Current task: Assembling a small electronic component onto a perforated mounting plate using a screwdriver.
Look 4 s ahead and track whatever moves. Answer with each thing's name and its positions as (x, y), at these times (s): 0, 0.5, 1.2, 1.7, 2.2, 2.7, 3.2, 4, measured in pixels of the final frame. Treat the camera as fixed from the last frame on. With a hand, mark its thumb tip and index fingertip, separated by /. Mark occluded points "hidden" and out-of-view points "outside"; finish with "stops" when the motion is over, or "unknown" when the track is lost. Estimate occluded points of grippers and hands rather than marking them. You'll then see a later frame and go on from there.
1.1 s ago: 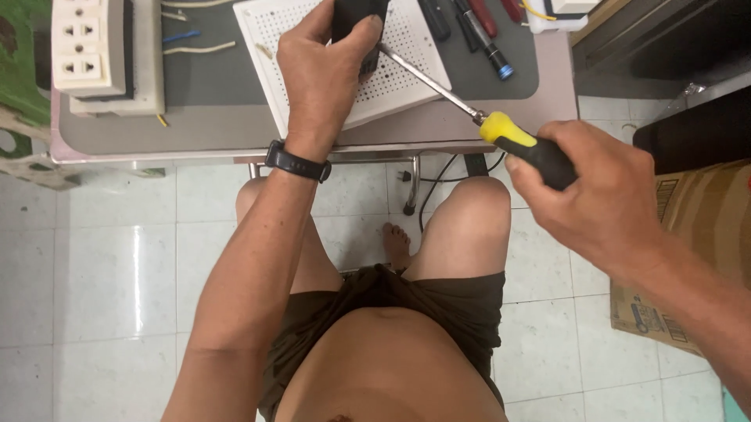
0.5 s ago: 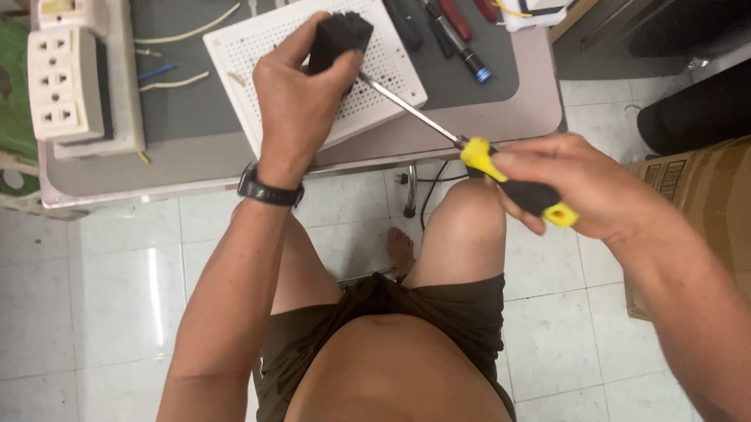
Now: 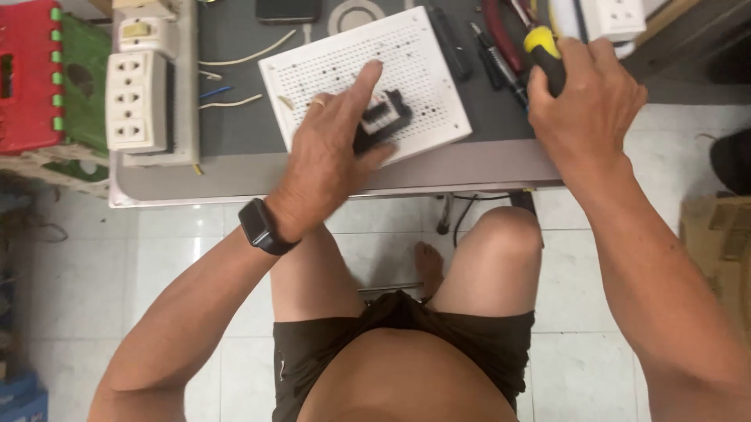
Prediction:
yellow and black screwdriver: (540, 42) (521, 34) stops
small black circuit breaker: (380, 120) (373, 121) (364, 117) (362, 109) (362, 114) (363, 109) (365, 107) (357, 108)
left hand: (386, 147)/(369, 67) (376, 148)/(340, 87) (363, 140)/(328, 89) (363, 140)/(330, 92) (365, 137)/(330, 95) (369, 132)/(331, 86) (369, 130)/(328, 87) (373, 125)/(325, 81)
right hand: (545, 72)/(560, 43) (362, 113)/(382, 101) (352, 110)/(370, 94) (351, 97)/(364, 91) (351, 92)/(364, 90) (364, 89)/(366, 69) (356, 101)/(384, 48) (357, 92)/(356, 75)

